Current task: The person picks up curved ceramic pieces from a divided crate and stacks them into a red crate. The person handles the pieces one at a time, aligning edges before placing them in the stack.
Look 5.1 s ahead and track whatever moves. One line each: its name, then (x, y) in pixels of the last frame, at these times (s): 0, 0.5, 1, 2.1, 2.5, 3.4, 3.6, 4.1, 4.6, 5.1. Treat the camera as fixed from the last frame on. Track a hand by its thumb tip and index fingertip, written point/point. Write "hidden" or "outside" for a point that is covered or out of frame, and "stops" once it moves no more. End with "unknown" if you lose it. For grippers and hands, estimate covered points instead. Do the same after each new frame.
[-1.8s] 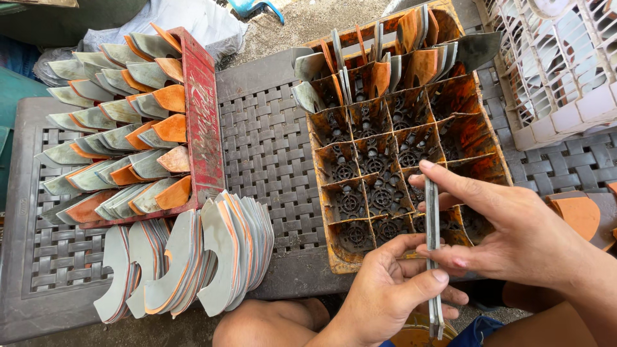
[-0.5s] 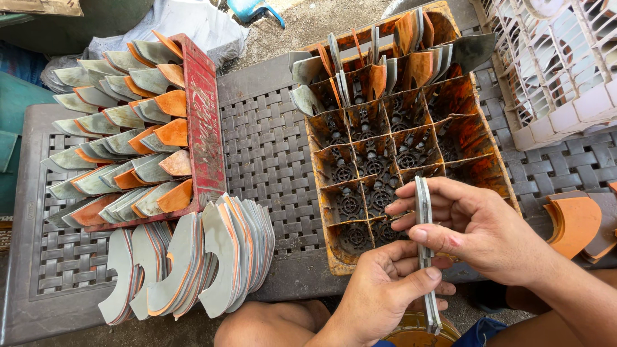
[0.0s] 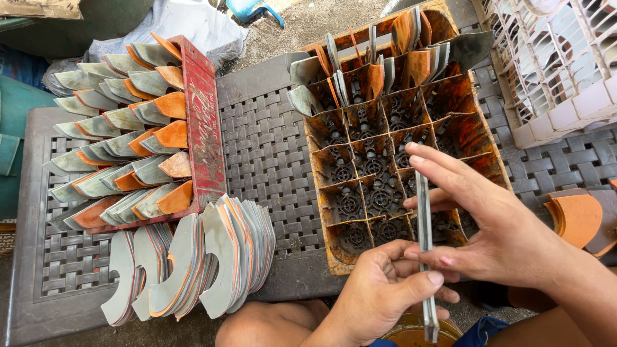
stack of gray curved pieces: (425, 253) (426, 249) (423, 250) (424, 251) (419, 243) (433, 253) (432, 252) (441, 262) (477, 262) (474, 294)
left hand: (433, 274)/(439, 259) (435, 272)/(440, 252) (433, 278)/(442, 254) (432, 277)/(441, 258) (430, 269)/(431, 245) (443, 269)/(437, 244) (445, 272)/(441, 246) (452, 286)/(460, 261) (466, 292)/(470, 289) (453, 315)/(455, 291)
right hand: (423, 261)/(412, 163) (427, 247)/(417, 169) (425, 256)/(430, 176) (423, 256)/(432, 177) (423, 269)/(426, 176) (424, 237)/(404, 213) (421, 233)/(404, 214) (420, 231)/(417, 215) (519, 137)/(476, 207) (541, 164)/(506, 236)

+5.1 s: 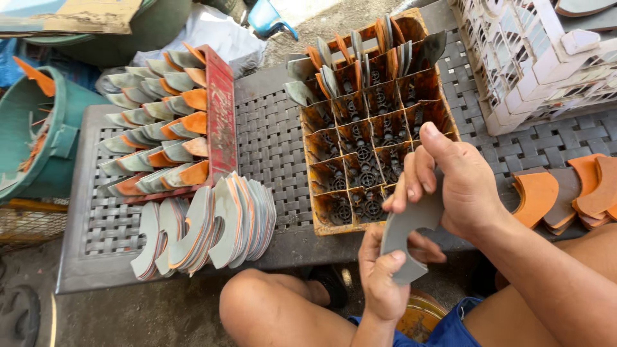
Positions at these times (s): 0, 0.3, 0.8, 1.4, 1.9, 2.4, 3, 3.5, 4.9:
stack of gray curved pieces: (407, 227) (408, 258) (396, 287) (422, 273) (539, 24) hidden hidden hidden hidden
pair of dark gray curved pieces: (432, 50) (432, 50) (432, 50) (432, 50) (432, 50) (432, 50) (430, 40) (411, 42) (428, 39)
left hand: (397, 251)/(403, 235) (358, 265)/(424, 285) (347, 280)/(404, 309) (388, 278)/(417, 287) (376, 268)/(378, 240) (313, 221)/(306, 237) (299, 207)/(278, 224) (334, 209)/(309, 220) (352, 216)/(333, 219)
right hand: (439, 117)/(424, 175) (432, 142)/(409, 209) (402, 195)/(399, 259) (443, 240)/(444, 248) (572, 96)/(544, 110) (437, 208)/(441, 205) (427, 61)/(440, 23) (418, 52)/(409, 27) (412, 22)/outside

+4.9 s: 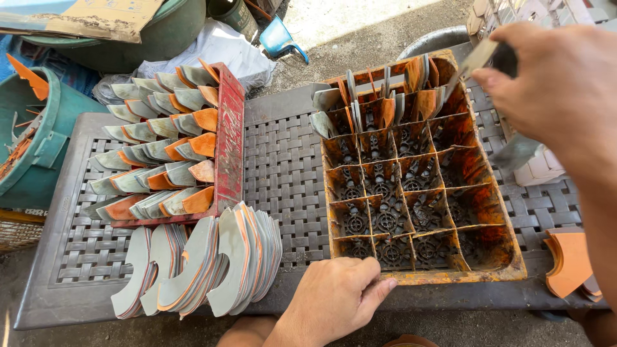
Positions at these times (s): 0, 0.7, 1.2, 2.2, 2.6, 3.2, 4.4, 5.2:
pair of dark gray curved pieces: (494, 96) (371, 242) (370, 249) (358, 233) (359, 239) (362, 240) (366, 234) (373, 227)
left hand: (393, 281)/(369, 280) (368, 257)/(366, 229) (375, 259)/(376, 237) (369, 253)/(376, 235) (370, 252)/(377, 232) (371, 253)/(380, 239) (371, 248)/(372, 228) (383, 256)/(387, 233)
right hand: (476, 76)/(495, 52) (375, 228)/(359, 163) (365, 231)/(344, 178) (358, 235)/(335, 158) (352, 223)/(332, 183) (355, 242)/(330, 165) (355, 209)/(341, 198) (360, 197)/(343, 166)

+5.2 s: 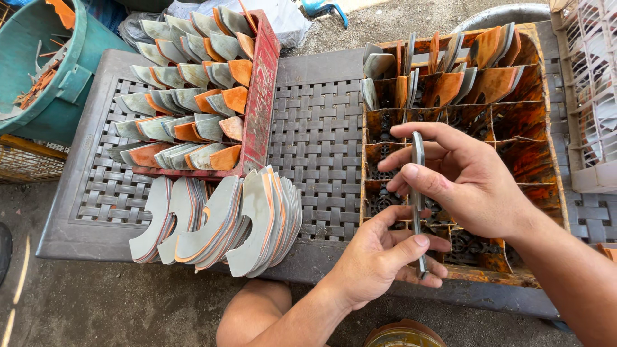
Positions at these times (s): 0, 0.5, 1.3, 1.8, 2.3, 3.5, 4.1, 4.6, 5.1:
pair of dark gray curved pieces: (417, 204) (461, 225) (411, 216) (408, 218) (409, 215) (410, 219) (406, 226) stops
light gray curved piece: (516, 79) (516, 79) (516, 79) (517, 78) (580, 49) (417, 219) (411, 226) stops
left hand: (424, 236)/(428, 214) (446, 245)/(456, 259) (418, 228)/(418, 203) (417, 229)/(415, 206) (414, 225)/(415, 203) (411, 225)/(412, 204) (411, 226)/(414, 208) (412, 228)/(418, 216) (408, 226)/(413, 209)
right hand: (413, 170)/(397, 133) (507, 106)/(469, 164) (504, 92)/(527, 42) (522, 96)/(517, 63) (562, 86)/(568, 30) (416, 193)/(403, 171) (418, 225)/(389, 143) (418, 226)/(392, 143) (405, 223)/(382, 153)

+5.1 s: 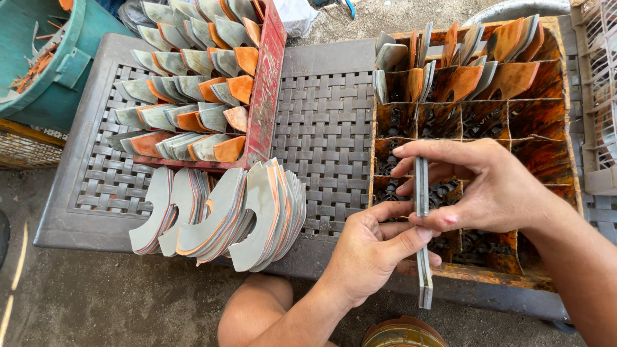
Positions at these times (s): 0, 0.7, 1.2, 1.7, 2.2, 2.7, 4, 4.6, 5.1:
pair of dark gray curved pieces: (420, 229) (423, 218) (427, 213) (421, 209) (456, 203) (474, 216) (468, 229) (459, 230) (439, 206)
light gray curved piece: (426, 229) (431, 218) (435, 213) (426, 209) (466, 203) (483, 217) (475, 230) (467, 231) (447, 208)
left hand: (423, 228)/(427, 210) (428, 227)/(427, 205) (435, 236)/(439, 225) (437, 243)/(432, 216) (436, 239)/(446, 242) (460, 252)/(463, 243) (437, 214)/(460, 251) (438, 214)/(454, 258) (397, 185)/(444, 235)
right hand: (422, 225)/(399, 150) (419, 189)/(402, 180) (421, 185)/(405, 175) (415, 193)/(401, 177) (523, 127)/(450, 160) (549, 93)/(477, 165) (580, 99)/(491, 177) (537, 103)/(488, 175) (518, 148)/(448, 174)

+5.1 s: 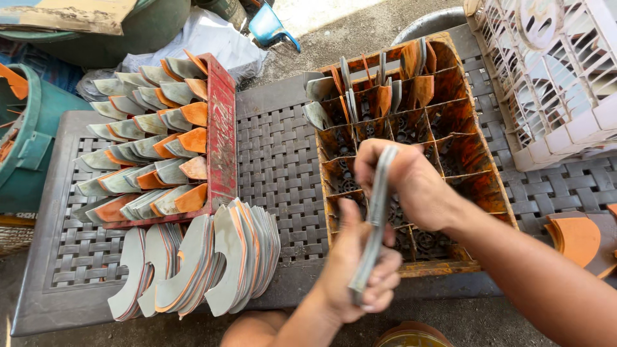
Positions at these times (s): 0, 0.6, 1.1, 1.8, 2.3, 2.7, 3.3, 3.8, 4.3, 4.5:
orange curved piece: (422, 92) (422, 92) (422, 92) (414, 100) (417, 73) (430, 88) (416, 138) (399, 192) (373, 208) (369, 213)
gray curved piece: (396, 94) (396, 94) (396, 94) (396, 94) (396, 94) (396, 94) (428, 73) (356, 204) stops
left hand: (339, 207)/(388, 245) (343, 211)/(371, 232) (386, 248)/(384, 258) (400, 260)/(382, 262) (400, 252)/(386, 264) (400, 251)/(386, 261) (401, 248)/(387, 244) (358, 229)/(351, 210) (365, 223)/(358, 214) (366, 223)/(366, 207)
right hand: (404, 165)/(374, 191) (518, 31)/(495, 30) (424, 100)/(422, 66) (420, 108)/(410, 84) (422, 113)/(423, 80) (411, 111)/(423, 68) (415, 111)/(419, 83) (385, 162)/(363, 148) (386, 137)/(353, 158) (385, 139)/(351, 149)

